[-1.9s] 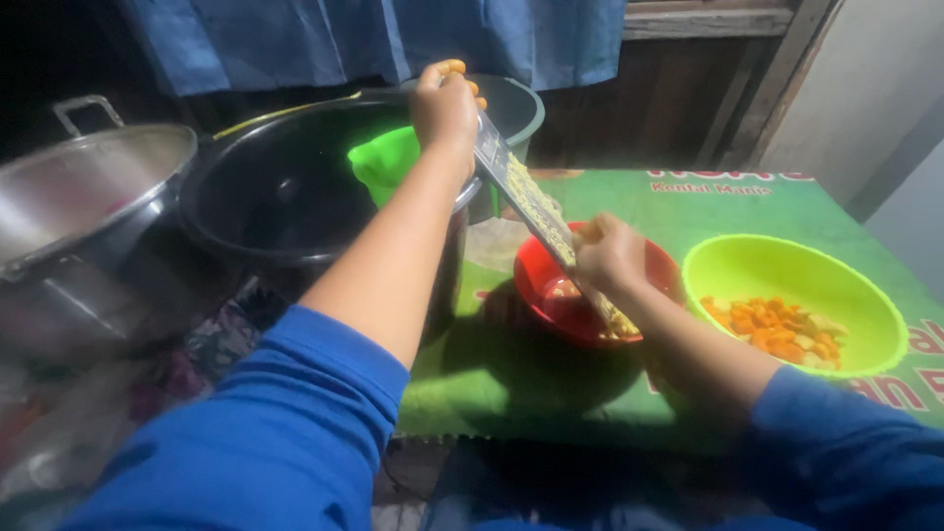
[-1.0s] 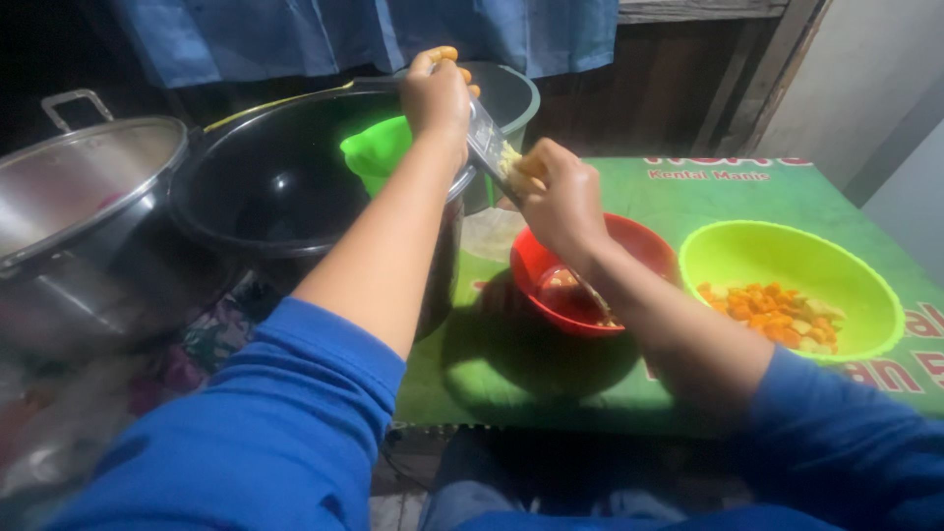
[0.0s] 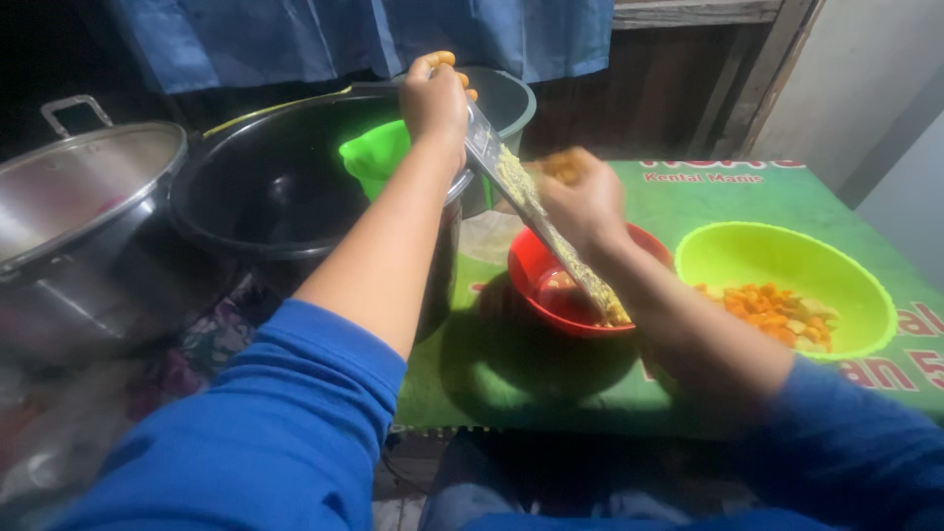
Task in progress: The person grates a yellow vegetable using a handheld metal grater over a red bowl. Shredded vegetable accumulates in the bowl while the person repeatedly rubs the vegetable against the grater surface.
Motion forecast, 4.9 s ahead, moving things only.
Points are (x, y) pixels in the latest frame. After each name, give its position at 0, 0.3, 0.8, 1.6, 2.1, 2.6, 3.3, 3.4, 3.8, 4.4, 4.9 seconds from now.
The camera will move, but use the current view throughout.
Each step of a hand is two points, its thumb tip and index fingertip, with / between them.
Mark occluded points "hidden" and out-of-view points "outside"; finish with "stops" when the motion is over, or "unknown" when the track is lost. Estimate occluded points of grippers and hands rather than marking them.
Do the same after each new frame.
flat metal grater: (527, 202) (498, 175) (526, 204) (526, 203) (526, 203) (526, 203) (520, 201) stops
small yellow vegetable piece: (538, 174) (509, 162) (593, 266) (591, 249) (578, 245) (566, 227) (525, 171) (509, 161) (532, 187) (514, 169) (527, 184)
right hand: (541, 185)/(549, 171) (509, 166)/(512, 162) (599, 271)/(601, 253) (589, 240)/(596, 235) (572, 240)/(577, 231) (561, 223)/(566, 214) (525, 182)/(525, 171) (524, 166)/(511, 147) (534, 192)/(536, 182) (523, 186)/(522, 170) (532, 194)/(534, 185)

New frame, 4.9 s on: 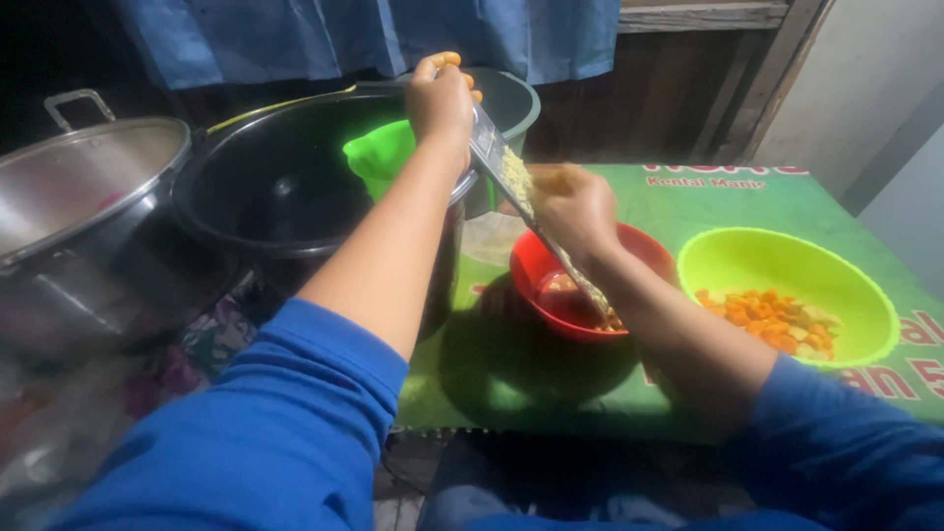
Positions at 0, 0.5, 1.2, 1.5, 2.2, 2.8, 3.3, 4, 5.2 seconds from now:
small yellow vegetable piece: (533, 186) (559, 219) (530, 186) (559, 221) (580, 251) (581, 251) (534, 188) (528, 189) (557, 224)
left hand: (452, 71)/(461, 57) (453, 74)/(461, 58) (451, 70)/(458, 56) (452, 74)/(460, 58) (455, 73)/(464, 52) (444, 61)/(455, 59) (440, 64)/(457, 56) stops
right hand: (538, 195)/(540, 187) (551, 219)/(558, 213) (543, 196)/(535, 181) (555, 221)/(555, 211) (575, 256)/(583, 248) (575, 254)/(581, 250) (542, 196)/(534, 183) (536, 201)/(532, 187) (555, 221)/(558, 215)

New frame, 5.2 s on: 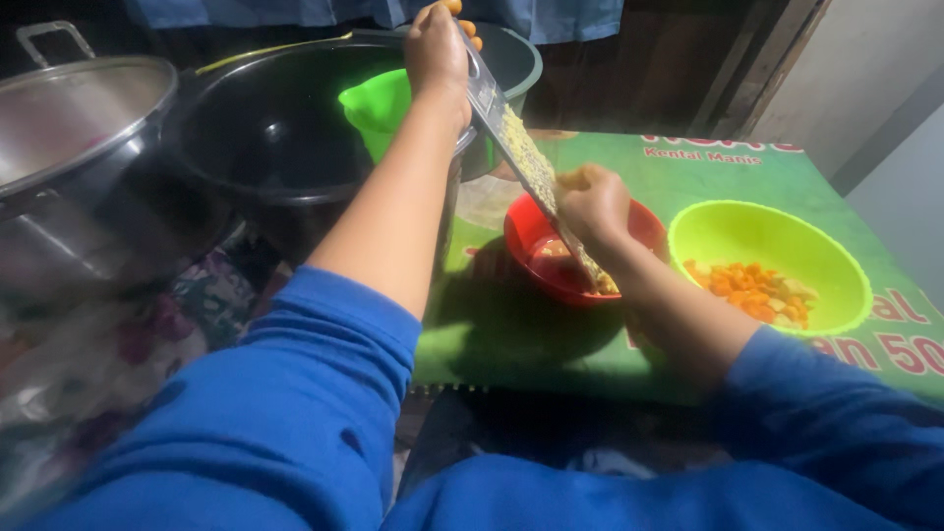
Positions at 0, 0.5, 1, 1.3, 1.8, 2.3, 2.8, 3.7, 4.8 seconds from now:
small yellow vegetable piece: (559, 187) (562, 183) (566, 188) (595, 187) (597, 225) (556, 168) (557, 173) (535, 140) (538, 126)
left hand: (440, 7)/(460, 6) outside/(463, 4) outside outside outside (474, 7)/outside (458, 15)/outside stops
right hand: (557, 184)/(560, 178) (562, 182)/(563, 178) (569, 202)/(566, 191) (599, 180)/(601, 175) (606, 220)/(606, 207) (568, 175)/(558, 160) (559, 172)/(558, 167) (546, 148)/(541, 133) (543, 135)/(540, 126)

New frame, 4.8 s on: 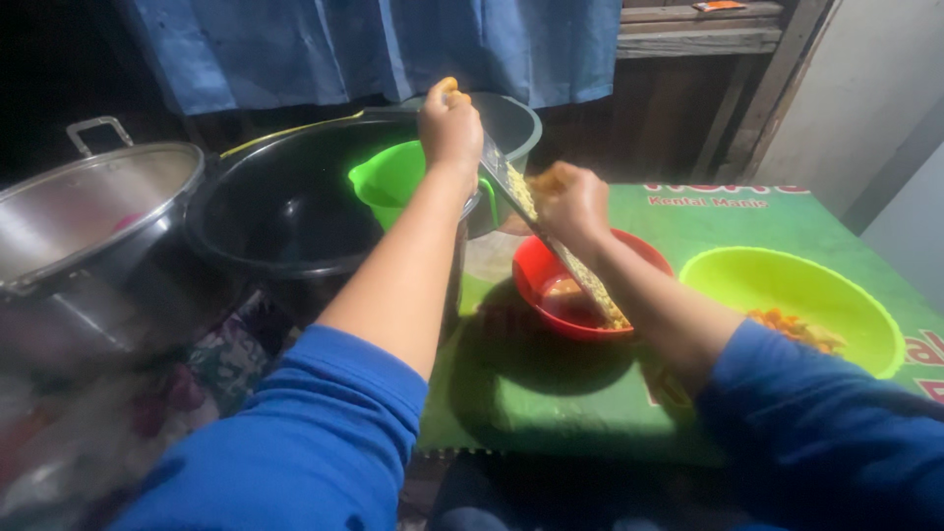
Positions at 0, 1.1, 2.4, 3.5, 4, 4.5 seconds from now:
small yellow vegetable piece: (535, 187) (538, 188) (565, 225) stops
right hand: (541, 196)/(538, 188) (541, 196)/(541, 187) (569, 231)/(569, 219) (562, 227)/(565, 224) stops

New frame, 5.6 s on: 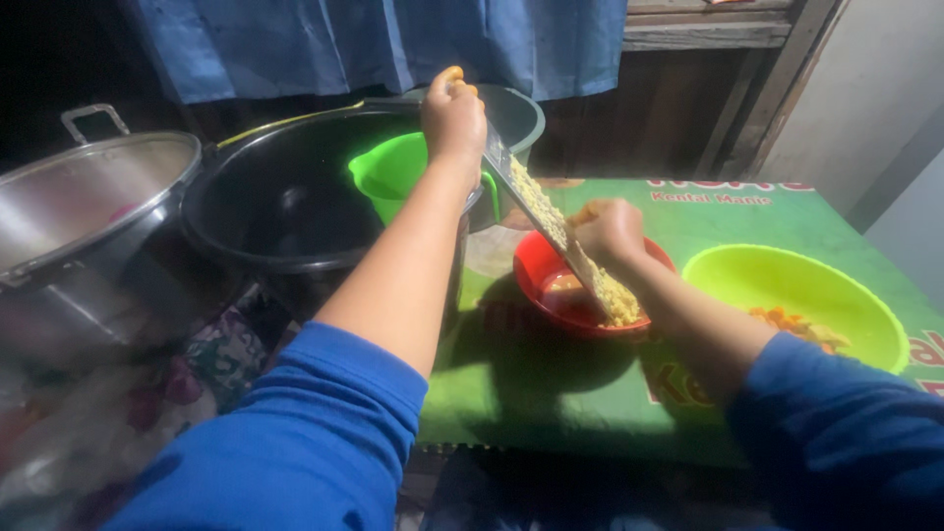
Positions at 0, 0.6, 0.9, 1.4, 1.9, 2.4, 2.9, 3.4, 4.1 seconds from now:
small yellow vegetable piece: (572, 224) (557, 200) (565, 217) (561, 218) (567, 231) (557, 211) (556, 209) (573, 236) (538, 188)
right hand: (570, 227)/(570, 222) (558, 209)/(557, 202) (567, 218)/(564, 212) (561, 213)/(562, 210) (571, 231)/(570, 233) (559, 220)/(559, 215) (555, 215)/(554, 209) (574, 240)/(573, 232) (546, 203)/(541, 191)

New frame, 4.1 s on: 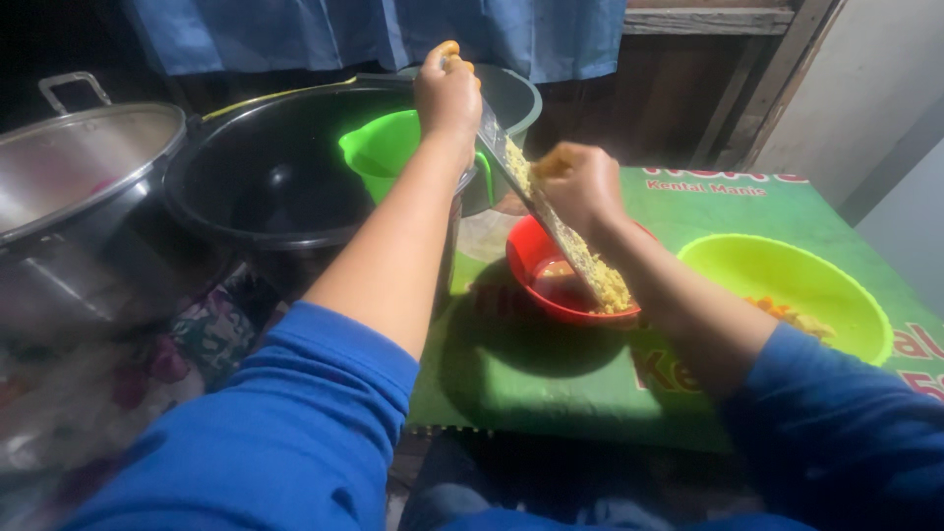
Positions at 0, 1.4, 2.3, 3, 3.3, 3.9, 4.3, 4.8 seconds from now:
small yellow vegetable piece: (537, 171) (570, 213) (561, 207) (575, 228) (541, 176) (570, 216) (575, 219) (563, 218)
right hand: (545, 186)/(540, 174) (570, 220)/(563, 216) (566, 207)/(566, 212) (574, 231)/(573, 230) (550, 190)/(545, 180) (568, 218)/(569, 217) (577, 229)/(575, 213) (566, 226)/(568, 215)

